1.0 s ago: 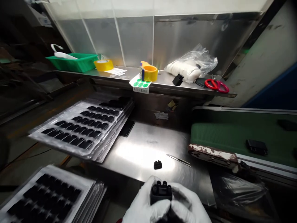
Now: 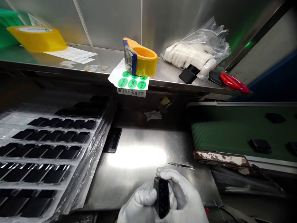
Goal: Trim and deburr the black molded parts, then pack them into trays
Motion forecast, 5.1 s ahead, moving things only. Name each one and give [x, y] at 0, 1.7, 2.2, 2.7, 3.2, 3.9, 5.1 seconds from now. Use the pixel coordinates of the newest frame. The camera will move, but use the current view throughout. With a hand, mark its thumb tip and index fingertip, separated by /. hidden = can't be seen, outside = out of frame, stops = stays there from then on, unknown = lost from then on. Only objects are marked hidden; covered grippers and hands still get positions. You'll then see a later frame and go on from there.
black molded plastic part: [162, 196] [150, 193] [151, 208] [152, 218] [150, 210] [149, 193] [152, 218]
right hand: [154, 222]/[161, 178] [145, 215]/[147, 190] outside/[151, 194] [148, 216]/[156, 213] [152, 216]/[152, 202] [153, 212]/[160, 186] outside/[158, 212]

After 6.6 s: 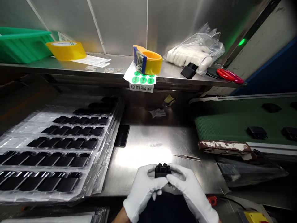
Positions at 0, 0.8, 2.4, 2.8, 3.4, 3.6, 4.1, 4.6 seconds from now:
black molded plastic part: [162, 172] [219, 211] hidden hidden hidden hidden hidden hidden
black molded plastic part: [168, 168] [168, 168] [168, 168] [168, 168] [155, 159] [157, 161] [167, 158] [169, 156]
left hand: [170, 181]/[169, 176] [208, 207]/[223, 197] unknown
right hand: [166, 177]/[164, 168] [215, 208]/[225, 205] unknown

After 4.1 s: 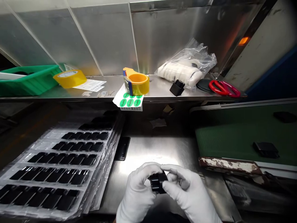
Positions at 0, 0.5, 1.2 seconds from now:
black molded plastic part: [158, 182] [160, 180] [169, 183]
left hand: [163, 184]/[164, 176] [171, 202]/[158, 161] [186, 210]/[180, 179]
right hand: [161, 185]/[159, 169] [169, 193]/[170, 169] [181, 202]/[183, 174]

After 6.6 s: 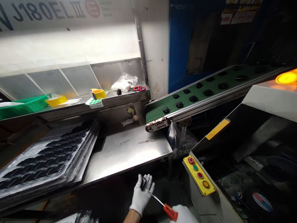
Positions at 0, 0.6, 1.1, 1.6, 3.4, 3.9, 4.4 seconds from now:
black molded plastic part: [143, 183] [149, 181] [145, 188] hidden [97, 129] [101, 131] [101, 133]
red air blow gun with metal nozzle: [170, 212] [174, 212] [178, 214] [173, 212] hidden hidden hidden
left hand: [142, 176]/[146, 174] [147, 173]/[151, 172] [151, 187]/[151, 189] unknown
right hand: [176, 222]/outside outside outside outside unknown

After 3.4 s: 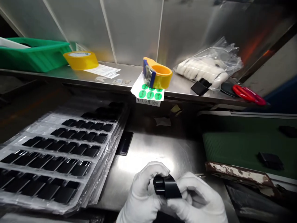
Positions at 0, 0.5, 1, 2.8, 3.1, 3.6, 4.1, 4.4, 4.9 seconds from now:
black molded plastic part: [167, 187] [170, 189] [168, 194] [174, 196] [177, 216] outside outside outside outside
left hand: [175, 200]/[168, 181] [178, 200]/[172, 185] [174, 203]/[170, 186] [174, 220]/[166, 171] [185, 219]/[183, 218] outside outside outside outside

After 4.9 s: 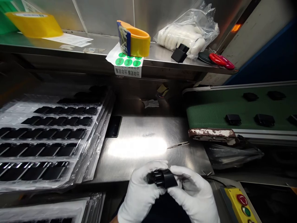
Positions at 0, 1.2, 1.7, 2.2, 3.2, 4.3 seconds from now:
black molded plastic part: [163, 178] [168, 184] [170, 190] [162, 188] outside hidden
left hand: [174, 189]/[168, 171] [159, 179]/[174, 169] [158, 182]/[174, 174] [166, 197]/[169, 194] outside unknown
right hand: [167, 189]/[169, 172] [167, 183]/[171, 173] [165, 187]/[173, 180] [164, 210]/[162, 176] unknown

